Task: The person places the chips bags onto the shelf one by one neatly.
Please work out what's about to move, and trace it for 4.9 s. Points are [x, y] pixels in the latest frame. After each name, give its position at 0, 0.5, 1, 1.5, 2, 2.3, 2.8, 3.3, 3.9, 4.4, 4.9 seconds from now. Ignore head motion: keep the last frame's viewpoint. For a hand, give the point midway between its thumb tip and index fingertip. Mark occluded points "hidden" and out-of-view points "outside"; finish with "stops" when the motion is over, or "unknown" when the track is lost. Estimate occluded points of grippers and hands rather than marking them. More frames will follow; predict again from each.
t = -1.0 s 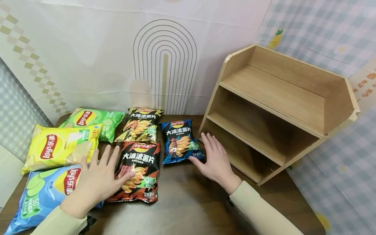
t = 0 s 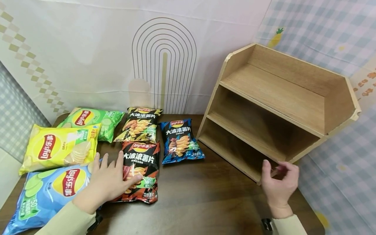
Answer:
red and black chips bag: [138, 172] [138, 172] [141, 172] [143, 172] [143, 172] [144, 172] [144, 172] [144, 175] [186, 175] [216, 167] [229, 165]
left hand: [132, 162] [135, 164] [134, 166] [135, 166] [140, 175] [144, 175] [140, 173] [139, 172] [180, 172] [212, 167] [221, 164]
right hand: [275, 161] [297, 153] [295, 147] [293, 148] [294, 147] [293, 147] stops

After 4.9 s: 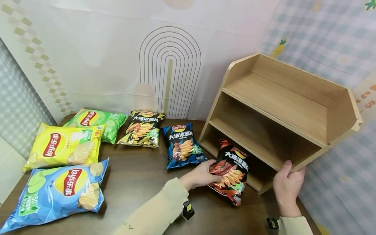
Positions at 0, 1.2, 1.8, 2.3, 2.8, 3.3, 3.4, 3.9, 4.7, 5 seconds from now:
red and black chips bag: [230, 171] [231, 161] [235, 165] [242, 167] [247, 171] stops
left hand: [221, 170] [216, 162] [220, 165] [225, 163] [232, 168] [202, 153] [194, 148] [177, 145] [180, 149] [176, 151]

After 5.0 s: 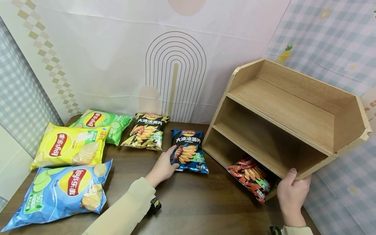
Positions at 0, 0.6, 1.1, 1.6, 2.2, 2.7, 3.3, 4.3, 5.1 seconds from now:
dark blue and black chips bag: [189, 151] [180, 162] [181, 162] [183, 161] [182, 162] [182, 162] [182, 164] [220, 163] [215, 158]
left hand: [179, 154] [172, 160] [173, 159] [176, 157] [175, 158] [177, 165] [176, 162] [211, 156] [201, 150]

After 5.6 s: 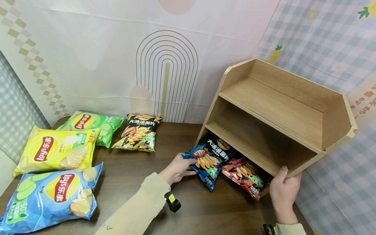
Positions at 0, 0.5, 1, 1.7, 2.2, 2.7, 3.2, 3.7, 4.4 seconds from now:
black and yellow chips bag: [139, 133] [139, 133] [139, 133] [139, 133] [139, 133] [139, 133] [140, 133] [141, 133] [150, 143]
left hand: [197, 157] [196, 151] [204, 161] [211, 162] [178, 149] [144, 131] [135, 126] [136, 130] [147, 141]

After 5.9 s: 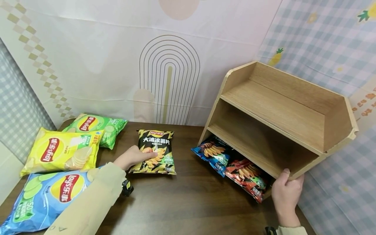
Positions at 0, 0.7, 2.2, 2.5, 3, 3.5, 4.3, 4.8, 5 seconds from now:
black and yellow chips bag: [153, 152] [154, 153] [202, 163] [228, 158] [234, 147] [236, 145] [238, 141] [253, 149] [253, 148]
left hand: [151, 155] [146, 149] [192, 155] [216, 149] [217, 143] [219, 139] [218, 136] [233, 142] [233, 143]

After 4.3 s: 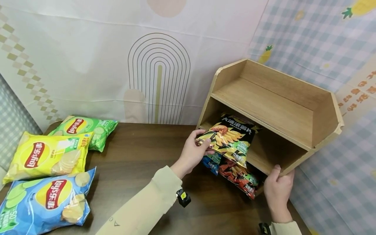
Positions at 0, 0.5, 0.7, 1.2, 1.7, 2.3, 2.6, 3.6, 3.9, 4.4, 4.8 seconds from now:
black and yellow chips bag: [230, 139] [245, 146] [245, 145] [254, 149] stops
large light blue chips bag: [42, 202] [42, 202] [42, 202] [42, 202] [42, 202] [42, 202] [42, 202] [48, 207] [66, 210] [110, 201] [124, 194]
left hand: [210, 135] [225, 140] [225, 141] [233, 144] [211, 151] [131, 159] [106, 168] [97, 190] [113, 198] [144, 207] [149, 205]

